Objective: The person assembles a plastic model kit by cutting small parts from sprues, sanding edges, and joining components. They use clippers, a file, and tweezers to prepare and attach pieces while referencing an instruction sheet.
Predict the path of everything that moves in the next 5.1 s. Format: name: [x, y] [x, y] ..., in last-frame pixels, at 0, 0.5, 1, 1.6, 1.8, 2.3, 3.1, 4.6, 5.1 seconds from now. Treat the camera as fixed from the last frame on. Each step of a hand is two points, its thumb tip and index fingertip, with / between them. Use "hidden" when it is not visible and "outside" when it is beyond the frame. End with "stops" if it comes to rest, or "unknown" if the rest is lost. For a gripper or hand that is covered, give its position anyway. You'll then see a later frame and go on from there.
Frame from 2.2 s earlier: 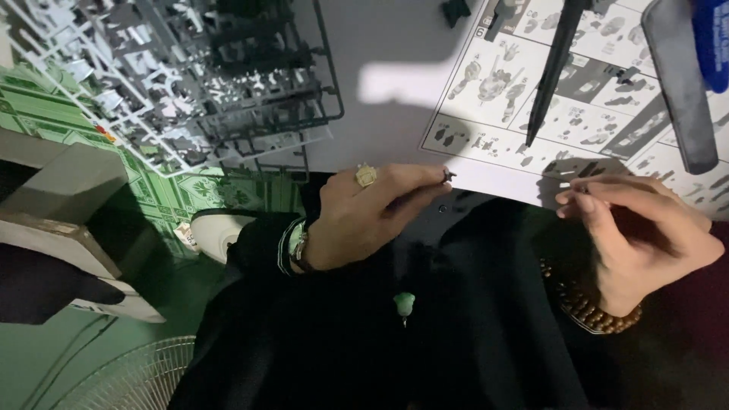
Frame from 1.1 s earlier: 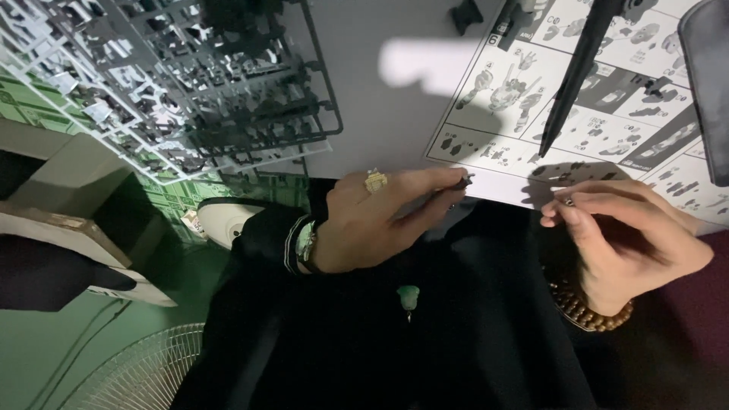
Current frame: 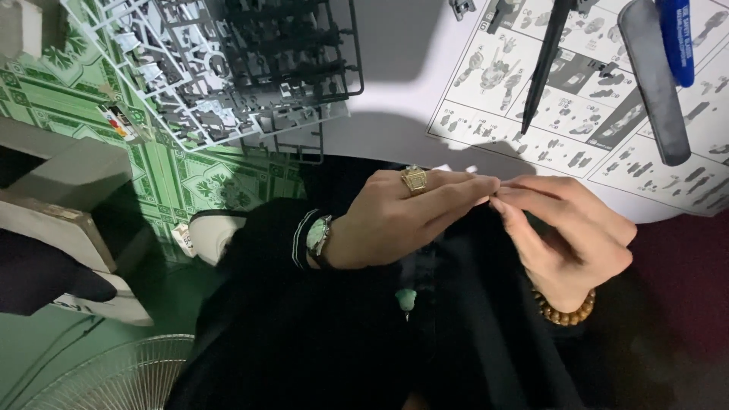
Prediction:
small dark grey model joint piece: hidden hidden [499, 209] [507, 228] [501, 225] [430, 193] [422, 182] [523, 219] [577, 255]
small grey model bracket piece: [499, 15] [499, 15] [499, 15] [499, 15] [499, 15] [499, 15] [507, 18] [555, 211] [596, 228]
left hand: [474, 205]/[490, 182] [477, 219]/[497, 197] [482, 221]/[493, 196] [489, 236]/[504, 214] [488, 237]/[499, 216] [413, 201]/[421, 184] [413, 187]/[420, 174] [501, 230]/[517, 210] [552, 265]/[571, 244]
right hand: [497, 190]/[514, 180] [496, 203]/[506, 183] [505, 216]/[512, 190] [511, 221]/[535, 211] [504, 215]/[525, 211] [506, 120]/[513, 103] [552, 49]/[536, 25] [570, 222]/[573, 215] [609, 240]/[631, 239]

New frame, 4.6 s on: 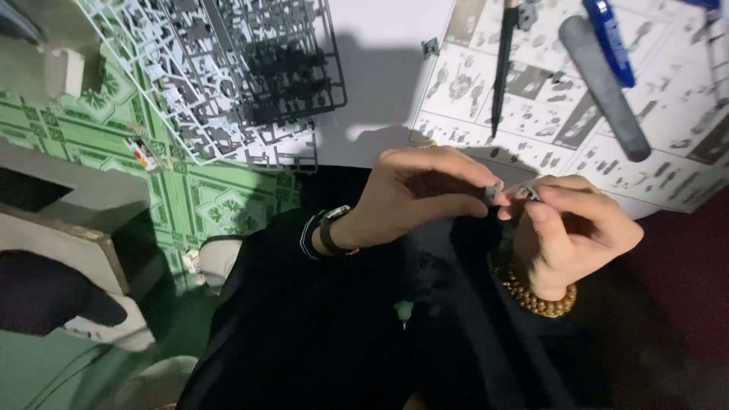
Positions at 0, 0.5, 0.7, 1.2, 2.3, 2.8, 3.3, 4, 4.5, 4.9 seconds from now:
small dark grey model joint piece: [492, 194] [529, 211] [534, 209] [547, 219] [556, 207] [555, 198] [567, 213] [556, 227] [531, 195] [525, 208]
small grey model bracket piece: [527, 194] [561, 209] [583, 207] [578, 202] [601, 221] [630, 204] [584, 227] hidden hidden hidden
left hand: [474, 205]/[486, 185] [510, 222]/[524, 202] [518, 223]/[525, 207] [534, 241]/[555, 204] [529, 221]/[560, 191] [535, 210]/[549, 182] [543, 216]/[555, 203] [520, 224]/[541, 221] [510, 201]/[525, 189] [509, 222]/[518, 213]
right hand: [538, 199]/[542, 195] [567, 207]/[585, 205] [585, 212]/[600, 205] [589, 210]/[582, 201] [595, 200]/[617, 192] [651, 208]/[613, 198] [570, 221]/[596, 208] [549, 216]/[577, 221] [516, 185]/[543, 182] [523, 221]/[549, 206]

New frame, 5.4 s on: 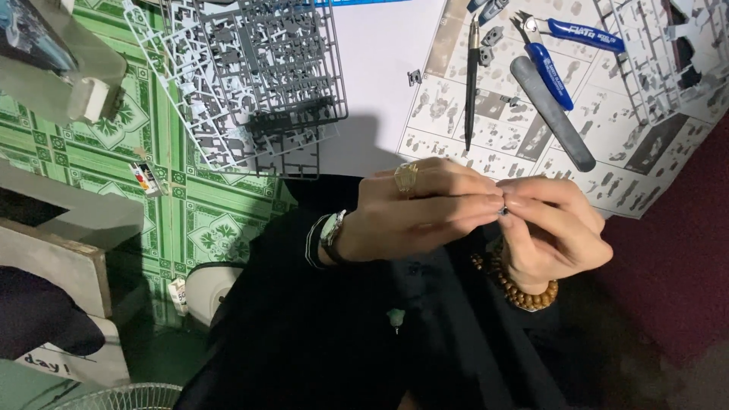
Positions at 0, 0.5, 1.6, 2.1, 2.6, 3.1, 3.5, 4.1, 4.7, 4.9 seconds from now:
small dark grey model joint piece: [503, 210] [498, 201] [498, 194] [514, 173] [525, 192] [516, 215] [496, 222] [450, 200] [433, 170] [430, 126]
left hand: [489, 221]/[498, 206] [485, 205]/[495, 190] [493, 199]/[487, 188] [493, 175]/[497, 161] [494, 190]/[503, 184] [494, 225]/[498, 219] [480, 227]/[486, 217] [441, 203]/[446, 198] [427, 173]/[426, 164] [428, 141]/[433, 125]
right hand: [501, 202]/[515, 194] [497, 198]/[511, 195] [502, 188]/[511, 179] [506, 168]/[520, 154] [510, 183]/[524, 164] [520, 204]/[531, 195] [502, 216]/[512, 210] [455, 199]/[469, 195] [456, 172]/[469, 156] [510, 113]/[513, 105]

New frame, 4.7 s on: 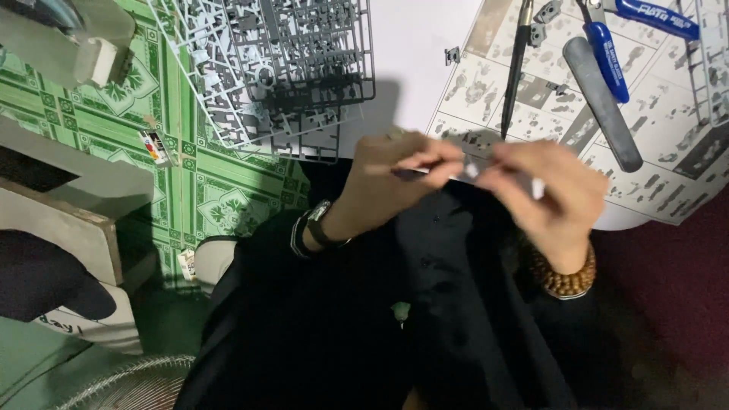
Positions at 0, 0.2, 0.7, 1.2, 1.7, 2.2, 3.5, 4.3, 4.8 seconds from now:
small dark grey model joint piece: [468, 166] [468, 116] [468, 104] stops
small grey square model plate: [451, 55] [451, 55] [459, 61] [515, 131] [527, 154] [535, 167] [528, 176] [562, 148] [519, 140]
tiny dark grey connector piece: hidden hidden hidden [529, 134] [533, 150] [540, 162] hidden hidden hidden
left hand: [454, 168]/[454, 158] [458, 133]/[465, 116] [446, 78]/[452, 40] [506, 139]/[513, 114] [517, 172]/[527, 155] [522, 178]/[532, 166] [502, 182]/[508, 163] [542, 163]/[554, 138] [499, 159]/[506, 136]
right hand: [487, 168]/[502, 152] [551, 107]/[556, 99] [533, 100]/[528, 86] [534, 141]/[537, 129] [539, 155]/[541, 151] [539, 162]/[562, 149] [540, 180]/[556, 171] [568, 161]/[576, 150] [596, 169]/[579, 158]

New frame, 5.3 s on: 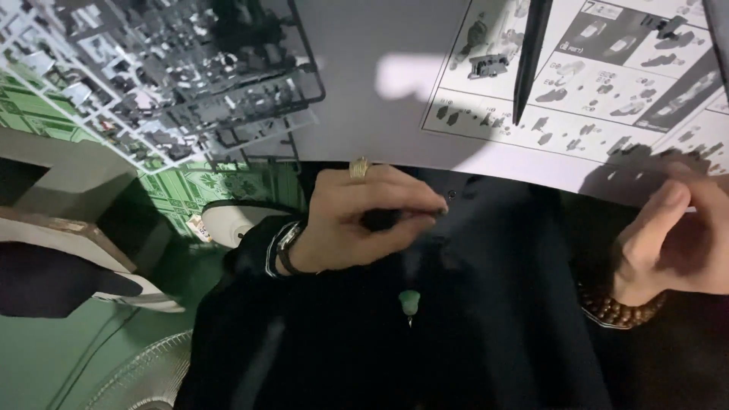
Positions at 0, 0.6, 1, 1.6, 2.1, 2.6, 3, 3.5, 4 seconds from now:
small grey square model plate: [441, 211] hidden hidden [455, 210] [488, 279] [501, 378] [475, 325] [422, 234] hidden
left hand: [429, 221]/[434, 202] [429, 229]/[438, 209] [428, 220]/[439, 207] [440, 220]/[445, 201] [474, 295]/[485, 267] [485, 396]/[499, 365] [464, 329]/[472, 316] [408, 241]/[409, 227] [430, 211]/[445, 192]
right hand: [685, 187]/[673, 177] [670, 191]/[675, 169] [642, 191]/[667, 160] [661, 158]/[662, 137] [623, 182]/[622, 168] [601, 188]/[606, 179] [596, 190]/[601, 179] [562, 191]/[610, 174] [496, 191]/[540, 143]

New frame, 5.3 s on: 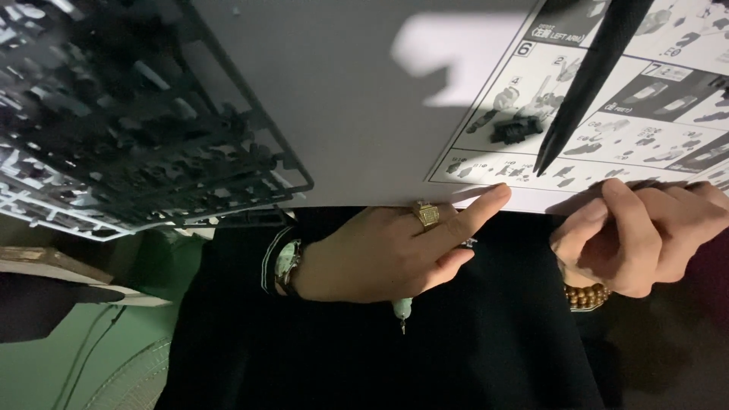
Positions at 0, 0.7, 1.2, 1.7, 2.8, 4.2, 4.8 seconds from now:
small grey square model plate: [469, 243] [469, 241] [474, 241] hidden [495, 389] outside outside
left hand: [466, 261]/[501, 196] [460, 257]/[496, 190] [470, 259]/[515, 189] [464, 311]/[484, 299] [473, 394]/[503, 374] outside outside
right hand: [594, 207]/[612, 184] [585, 207]/[608, 184] [588, 203]/[613, 180] [654, 212]/[687, 204] [660, 295]/[678, 296] outside outside

